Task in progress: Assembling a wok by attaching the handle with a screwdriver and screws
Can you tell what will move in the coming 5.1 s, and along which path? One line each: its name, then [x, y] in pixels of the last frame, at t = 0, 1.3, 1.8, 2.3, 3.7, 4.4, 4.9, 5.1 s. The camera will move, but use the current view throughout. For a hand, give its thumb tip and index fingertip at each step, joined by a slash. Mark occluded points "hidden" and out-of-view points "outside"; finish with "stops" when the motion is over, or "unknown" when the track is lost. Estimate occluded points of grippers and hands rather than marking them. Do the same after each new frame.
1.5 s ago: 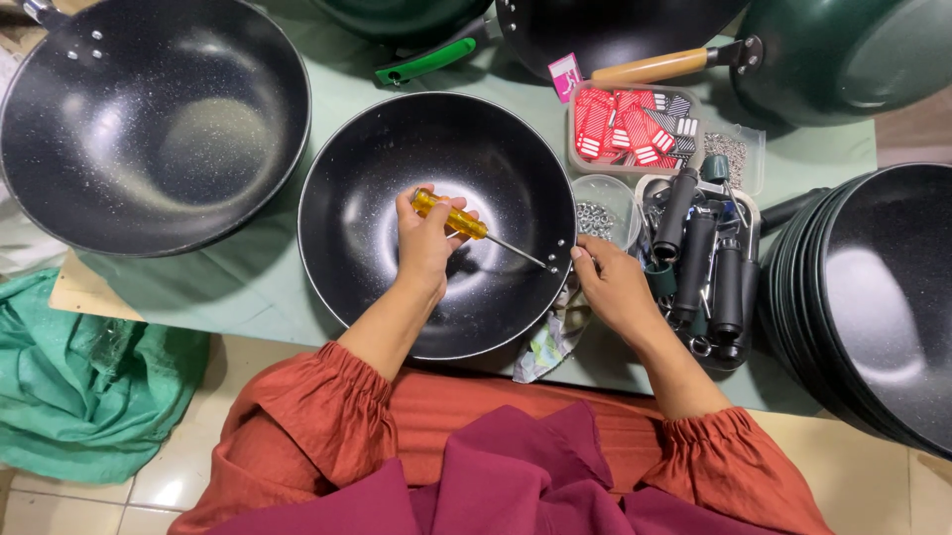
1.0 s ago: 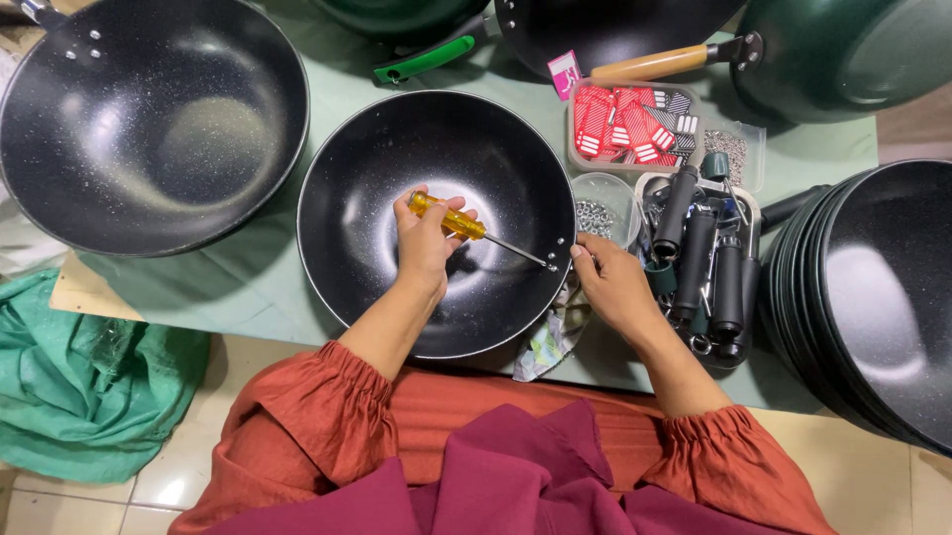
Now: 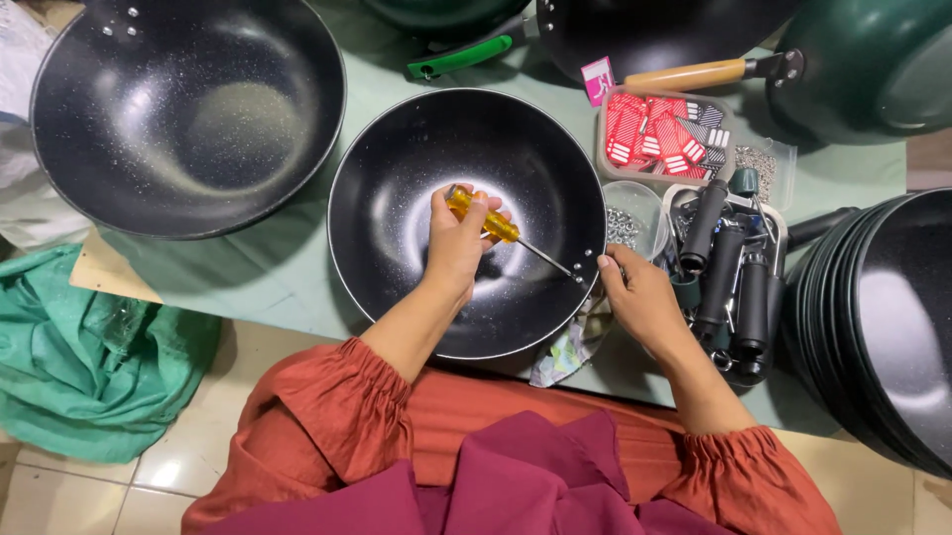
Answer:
left hand: [482, 196]/[468, 188] [467, 194]/[451, 176] [474, 197]/[460, 180] [477, 197]/[464, 179] [474, 195]/[461, 179] [476, 197]/[464, 180] [468, 192]/[455, 177] [475, 198]/[464, 181]

